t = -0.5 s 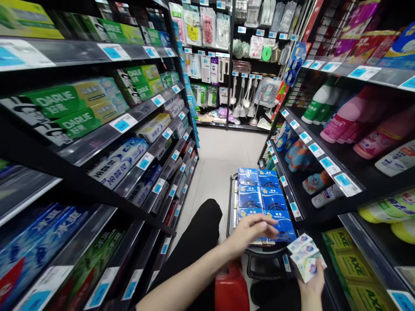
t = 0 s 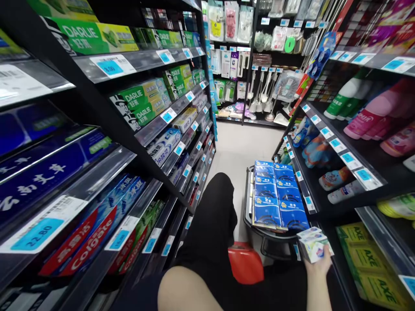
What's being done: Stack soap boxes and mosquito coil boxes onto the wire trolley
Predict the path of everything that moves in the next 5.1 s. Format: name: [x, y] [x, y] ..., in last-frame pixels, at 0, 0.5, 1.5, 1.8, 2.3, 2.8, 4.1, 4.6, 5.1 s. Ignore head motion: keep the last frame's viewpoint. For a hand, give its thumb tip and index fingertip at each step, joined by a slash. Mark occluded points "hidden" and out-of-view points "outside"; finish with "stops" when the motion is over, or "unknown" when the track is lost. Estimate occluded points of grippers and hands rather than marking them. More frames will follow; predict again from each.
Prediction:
white and green soap box: [311, 238] [274, 216] [258, 206] [260, 206] [259, 208] [259, 208] [289, 198] [294, 200] [302, 206]
white and green soap box: [318, 250] [282, 231] [309, 234] [310, 231] [301, 222] [296, 218] stops
right hand: [321, 244]/[318, 238] [281, 215]/[272, 211] [313, 224]/[301, 218] [312, 232]/[314, 230] [302, 221]/[309, 225] [291, 218]/[309, 217] [289, 220]/[313, 219] stops

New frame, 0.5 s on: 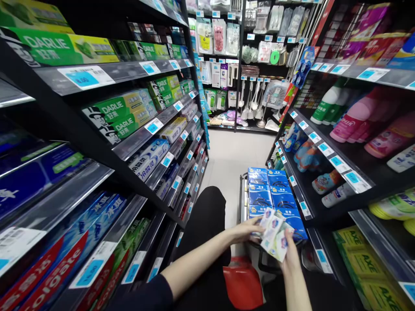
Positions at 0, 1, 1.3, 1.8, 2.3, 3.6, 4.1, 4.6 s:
white and green soap box: [270, 226] [253, 215] [255, 215] [255, 217] [255, 218] [285, 204] [290, 205] [298, 211]
white and green soap box: [279, 242] [307, 242] [308, 238] [299, 229] [294, 225] stops
left hand: [269, 230]/[270, 218] [258, 217]/[257, 213] [259, 219]/[259, 214] [259, 220]/[259, 215] [259, 220]/[259, 217] [287, 205]/[284, 199] [287, 212]/[290, 201] [293, 206]/[305, 211]
right hand: [277, 224]/[268, 219] [311, 232]/[298, 226] [311, 239]/[312, 237] [300, 228]/[307, 231] [289, 225]/[306, 223] [287, 227]/[310, 224] stops

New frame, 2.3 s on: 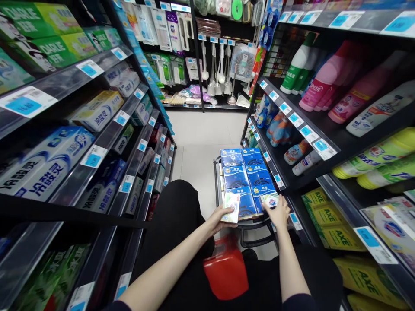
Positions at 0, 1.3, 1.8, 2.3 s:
white and green soap box: [230, 207] [260, 184] [265, 184] [273, 188]
left hand: [235, 209]/[235, 204] [262, 185]/[259, 180] [263, 190]/[265, 179] [268, 184]/[278, 186]

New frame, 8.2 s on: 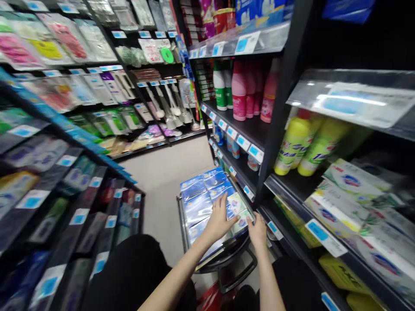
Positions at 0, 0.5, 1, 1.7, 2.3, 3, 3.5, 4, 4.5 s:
white and green soap box: [228, 213] [225, 225] [225, 225] [225, 225] [225, 225] [225, 225] [225, 225] [225, 225] hidden
white and yellow soap box: [331, 214] [334, 212] [333, 210] [217, 190] [221, 200] [224, 208] stops
white soap box with leaf print: hidden hidden [340, 205] [340, 205] [340, 205] [340, 205] [340, 205] [345, 208] [320, 196]
left hand: [240, 215]/[231, 193] [325, 214]/[327, 188] [312, 196]/[320, 194] [219, 196]/[220, 194] unknown

